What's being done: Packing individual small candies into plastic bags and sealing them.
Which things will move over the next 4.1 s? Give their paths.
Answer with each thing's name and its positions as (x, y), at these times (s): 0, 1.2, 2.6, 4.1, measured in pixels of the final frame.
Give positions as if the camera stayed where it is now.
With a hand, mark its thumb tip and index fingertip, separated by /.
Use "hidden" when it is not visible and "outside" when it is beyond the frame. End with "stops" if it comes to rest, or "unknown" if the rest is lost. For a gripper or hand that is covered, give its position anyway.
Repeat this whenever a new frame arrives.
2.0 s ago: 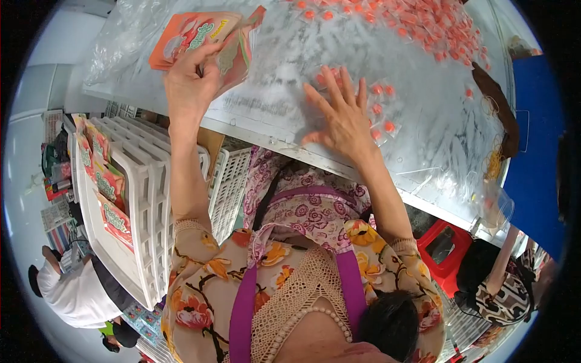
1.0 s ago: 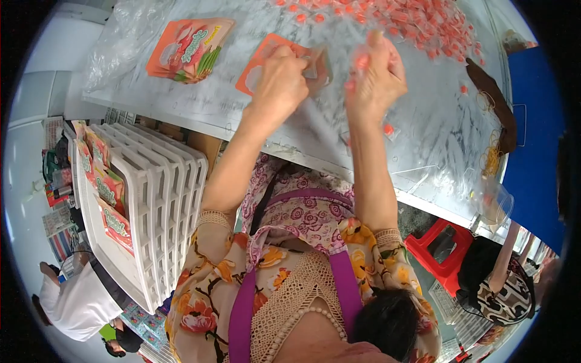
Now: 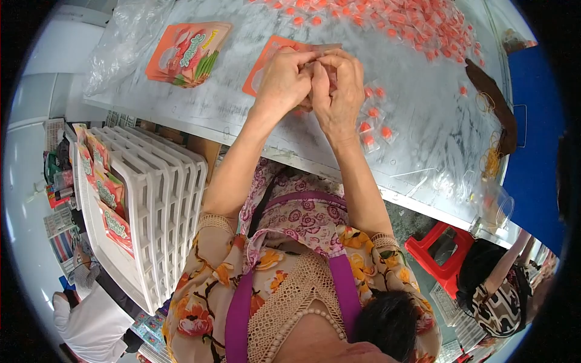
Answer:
orange printed candy pouch: (283, 69) (275, 56) (319, 80) (344, 81)
handful of wrapped red candies: (374, 120) (369, 111) (356, 56) hidden
left hand: (306, 67)/(316, 56) (259, 43)/(276, 26) (319, 57)/(331, 45) (330, 59)/(349, 39)
right hand: (319, 68)/(325, 60) (332, 142)/(347, 110) (360, 39)/(376, 28) (429, 23)/(421, 20)

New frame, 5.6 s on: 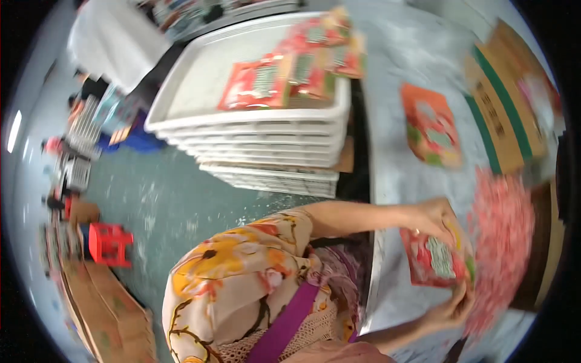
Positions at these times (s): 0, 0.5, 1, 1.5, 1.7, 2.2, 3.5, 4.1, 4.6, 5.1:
orange printed candy pouch: (436, 256) (422, 242) (417, 250) (413, 238) (397, 225) (369, 193) (372, 52) (348, 82) (343, 87) (343, 87)
filled orange candy pouch: (257, 83) (257, 83) (257, 83) (257, 83) (257, 83) (257, 83) (257, 83) (305, 72) (281, 77) (275, 80)
left hand: (448, 247)/(449, 242) (438, 239)/(437, 230) (431, 248)/(429, 239) (421, 228)/(421, 218) (411, 218)/(409, 208) (378, 186)/(375, 174) (310, 66)/(307, 63) (314, 31)/(321, 23) (300, 22)/(306, 21) (426, 161)/(438, 153)
right hand: (463, 287)/(465, 282) (448, 248)/(456, 247) (443, 251)/(449, 255) (438, 256)/(452, 257) (432, 247)/(446, 250) (404, 208)/(429, 209) (415, 60)/(421, 59) (366, 75)/(369, 73) (443, 173)/(445, 166) (488, 282)/(494, 281)

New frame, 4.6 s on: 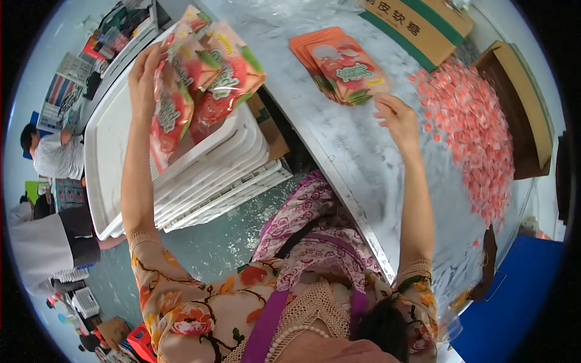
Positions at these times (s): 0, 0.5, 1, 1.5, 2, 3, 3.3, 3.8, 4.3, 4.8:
handful of wrapped red candies: hidden hidden hidden hidden hidden (424, 187) (424, 185) (420, 191) (416, 189) (412, 178)
handful of wrapped red candies: hidden hidden (435, 208) (428, 217) (416, 234) (416, 234) (416, 234) (416, 234) (416, 234) (412, 231)
left hand: (154, 53)/(162, 46) (351, 108)/(360, 94) (421, 186)/(431, 180) (417, 220)/(430, 207) (413, 206)/(423, 199) (436, 175)/(446, 175) (430, 173)/(435, 175) (423, 181)/(435, 182) (410, 193)/(420, 194) (421, 150)/(429, 144)
right hand: (377, 106)/(377, 97) (480, 175)/(486, 172) (458, 225)/(460, 215) (432, 227)/(439, 214) (450, 228)/(454, 216) (436, 210)/(442, 195) (436, 202)/(438, 187) (440, 232)/(444, 221) (437, 244)/(440, 235) (398, 228)/(414, 215)

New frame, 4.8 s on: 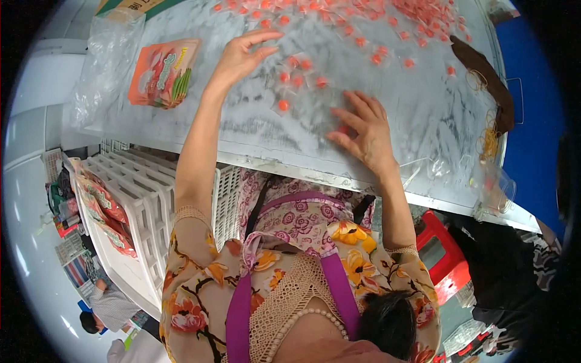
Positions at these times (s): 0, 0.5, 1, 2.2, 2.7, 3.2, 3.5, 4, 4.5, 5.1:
orange printed candy pouch: (164, 72) (164, 72) (164, 72) (164, 72) (164, 72) (167, 65) (170, 67) (161, 76) (170, 68) (213, 86)
handful of wrapped red candies: (298, 80) (296, 80) (310, 103) (308, 107) stops
left hand: (275, 49)/(278, 34) (293, 90)/(294, 57) (318, 114)/(320, 89) (342, 52)/(352, 44) (295, 70)/(306, 53) (180, 72)/(171, 63) (179, 80)/(172, 70) (164, 86)/(163, 86) (204, 86)/(198, 88) (189, 86)/(200, 73)
right hand: (334, 136)/(338, 109) (350, 108)/(351, 86) (389, 77)/(392, 63) (374, 61)/(376, 50) (328, 96)/(334, 84) (348, 94)/(355, 80) (322, 99)/(331, 95) (224, 107)/(229, 101) (225, 96)/(212, 88) (245, 125)/(237, 117)

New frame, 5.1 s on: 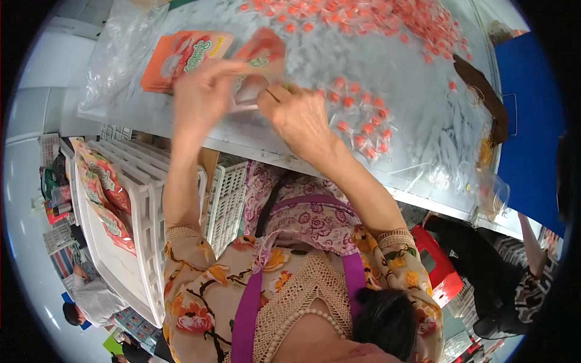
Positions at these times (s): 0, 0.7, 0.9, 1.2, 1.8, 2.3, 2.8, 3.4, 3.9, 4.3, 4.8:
orange printed candy pouch: (256, 71) (227, 86) (235, 84) (236, 75) (285, 74) (276, 83) (285, 78) (302, 71) (311, 59) (313, 78) (345, 90)
handful of wrapped red candies: (334, 95) (322, 104) (317, 105) (308, 125) (354, 91) (318, 82) hidden hidden hidden hidden hidden
handful of wrapped red candies: (372, 130) (372, 130) (372, 130) (372, 130) (372, 130) (372, 130) (372, 130) (372, 130) (372, 130) (368, 108) (409, 95)
left hand: (223, 72)/(235, 61) (210, 85)/(212, 73) (218, 87)/(218, 75) (220, 81)/(221, 69) (286, 76)/(297, 63) (299, 74)/(308, 64) (307, 77)/(312, 63) (312, 72)/(322, 59) (290, 45)/(295, 36) (292, 57)/(295, 48) (331, 67)/(334, 57)
right hand: (272, 117)/(266, 108) (279, 136)/(299, 93) (282, 142)/(292, 108) (291, 130)/(294, 122) (356, 68)/(357, 62) (332, 61)/(332, 58) (326, 79)/(322, 83) (322, 83)/(313, 72) (349, 143)/(367, 98) (338, 125)/(346, 98) (423, 75)/(421, 73)

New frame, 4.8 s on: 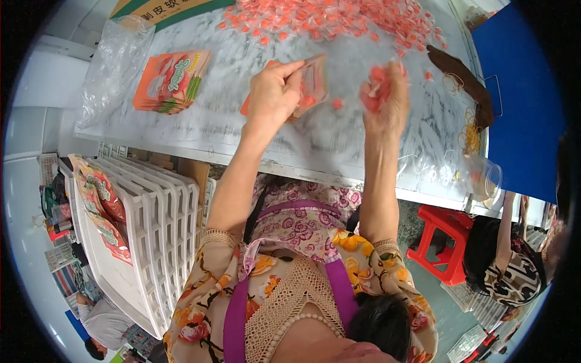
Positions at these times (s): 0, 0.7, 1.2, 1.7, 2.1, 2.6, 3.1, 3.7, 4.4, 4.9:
orange printed candy pouch: (300, 87) (286, 89) (315, 87) (303, 74) (295, 79) (288, 104) (280, 102) (275, 113) (140, 184) (91, 206)
handful of wrapped red candies: (377, 88) (326, 76) hidden hidden hidden hidden hidden hidden hidden hidden
left hand: (298, 72)/(301, 63) (314, 71)/(319, 63) (312, 68)/(317, 57) (286, 43)/(299, 31) (275, 50)/(281, 31) (264, 70)/(267, 60) (254, 89)/(257, 78) (265, 97)/(262, 93) (122, 188)/(123, 180) (82, 201)/(80, 193)
right hand: (387, 66)/(386, 65) (331, 69)/(337, 57) (372, 42)/(355, 35) (353, 98)/(356, 89) (309, 76)/(306, 47) (317, 97)/(320, 91) (319, 81)/(323, 81) (285, 99)/(291, 85) (153, 152)/(158, 127) (90, 198)/(76, 172)

